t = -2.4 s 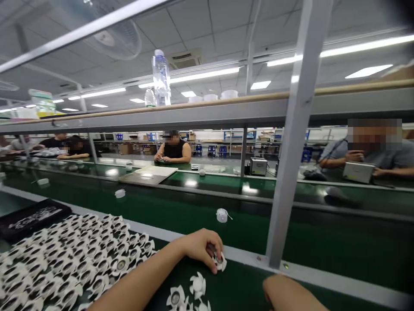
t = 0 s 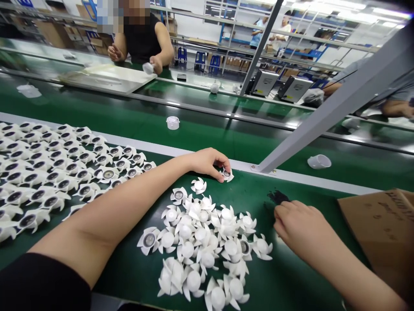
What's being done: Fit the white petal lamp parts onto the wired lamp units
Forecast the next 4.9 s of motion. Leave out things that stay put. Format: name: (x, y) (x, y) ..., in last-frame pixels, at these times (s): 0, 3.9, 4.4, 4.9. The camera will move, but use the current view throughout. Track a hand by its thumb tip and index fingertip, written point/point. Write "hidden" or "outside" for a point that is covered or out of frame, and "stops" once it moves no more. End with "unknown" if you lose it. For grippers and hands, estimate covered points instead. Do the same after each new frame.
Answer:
white wired lamp unit: (319, 162) (224, 173) (226, 169) (278, 127)
left hand: (223, 182)/(230, 173) (224, 177)/(226, 167) (223, 179)/(222, 167) (199, 194)/(202, 178)

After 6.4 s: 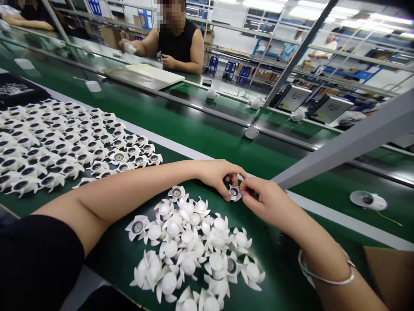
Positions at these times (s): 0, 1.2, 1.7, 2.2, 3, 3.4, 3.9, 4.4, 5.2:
white petal part: (235, 193) (234, 192) (234, 191) (232, 191) (236, 178) (238, 172) (242, 175) (234, 193) hidden
white wired lamp unit: (369, 200) (369, 200) (337, 174) (253, 186) (235, 180) (245, 168) (263, 163) (239, 187) (238, 186)
left hand: (228, 201)/(248, 184) (227, 200)/(247, 180) (227, 200)/(246, 182) (244, 165)/(242, 172) (242, 173)/(241, 176) (237, 178)/(243, 170) (237, 176)/(238, 176) (236, 176)/(232, 176) (204, 204)/(214, 188)
right hand: (245, 194)/(246, 199) (300, 201)/(296, 204) (328, 178)/(342, 167) (272, 201)/(261, 174) (249, 188)/(245, 185) (258, 172)/(253, 171) (273, 170)/(268, 166) (251, 194)/(248, 193) (250, 189)/(245, 188)

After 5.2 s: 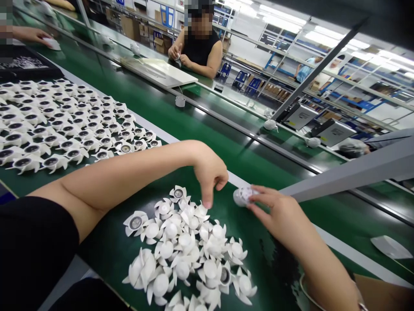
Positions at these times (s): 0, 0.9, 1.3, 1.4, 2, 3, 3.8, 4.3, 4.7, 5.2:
white wired lamp unit: (243, 196) (239, 155) stops
white petal part: (202, 212) (216, 204) (227, 206) (228, 205) (233, 209) (234, 207) (233, 206) (231, 206) hidden hidden
white wired lamp unit: (390, 247) (390, 247) (390, 247) (390, 247) (390, 247) (390, 247) (280, 212) (245, 201) (230, 205) (237, 180)
left hand: (207, 209)/(217, 194) (219, 201)/(221, 203) (218, 208)/(233, 206) (218, 206)/(231, 206) (223, 212)/(235, 199) (225, 212)/(235, 197) (224, 210)/(236, 197) (224, 209)/(243, 190) (231, 203)/(238, 190) (241, 239)/(261, 229)
right hand: (252, 201)/(246, 199) (274, 240)/(280, 246) (271, 241)/(270, 250) (268, 239)/(270, 246) (240, 209)/(240, 215) (304, 215)/(314, 224) unknown

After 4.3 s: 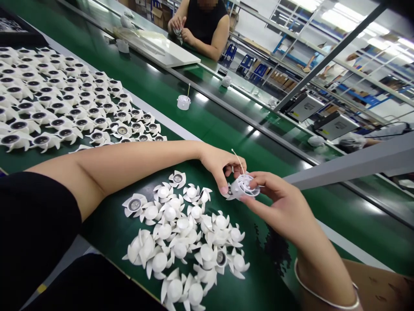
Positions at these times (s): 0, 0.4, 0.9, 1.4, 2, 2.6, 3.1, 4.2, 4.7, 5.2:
white wired lamp unit: (245, 187) (229, 190) (204, 142) (183, 102) stops
white petal part: hidden hidden hidden hidden hidden (226, 177) (229, 182) (233, 185) stops
left hand: (223, 194)/(243, 177) (230, 189)/(237, 177) (239, 222)/(259, 214) (206, 309)/outside (228, 240)/(240, 239) (217, 169)/(219, 174) (223, 188)/(231, 186) (227, 194)/(244, 183) (226, 194)/(243, 182) (229, 192)/(244, 178)
right hand: (244, 196)/(249, 188) (234, 196)/(234, 197) (247, 183)/(246, 176) (280, 174)/(280, 176) (265, 225)/(264, 232) (261, 224)/(261, 226) (262, 220)/(263, 224) (239, 189)/(239, 192) (238, 191)/(235, 193) (374, 184)/(357, 177)

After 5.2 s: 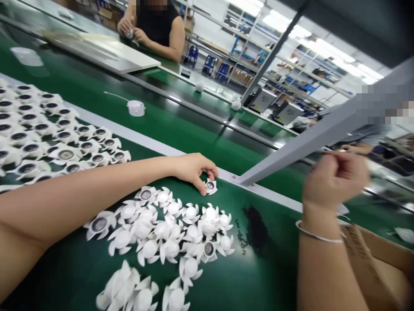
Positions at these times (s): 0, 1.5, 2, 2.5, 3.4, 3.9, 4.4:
white wired lamp unit: (342, 209) hidden hidden hidden (210, 184) (226, 154) (226, 154)
left hand: (205, 197)/(218, 178) (206, 197)/(218, 179) (206, 197)/(218, 179) (206, 197)/(221, 176) (212, 184)/(215, 169) (186, 218)/(195, 205) (194, 205)/(196, 206)
right hand: (317, 161)/(305, 157) (291, 183)/(336, 189) (290, 183)/(300, 184) unknown

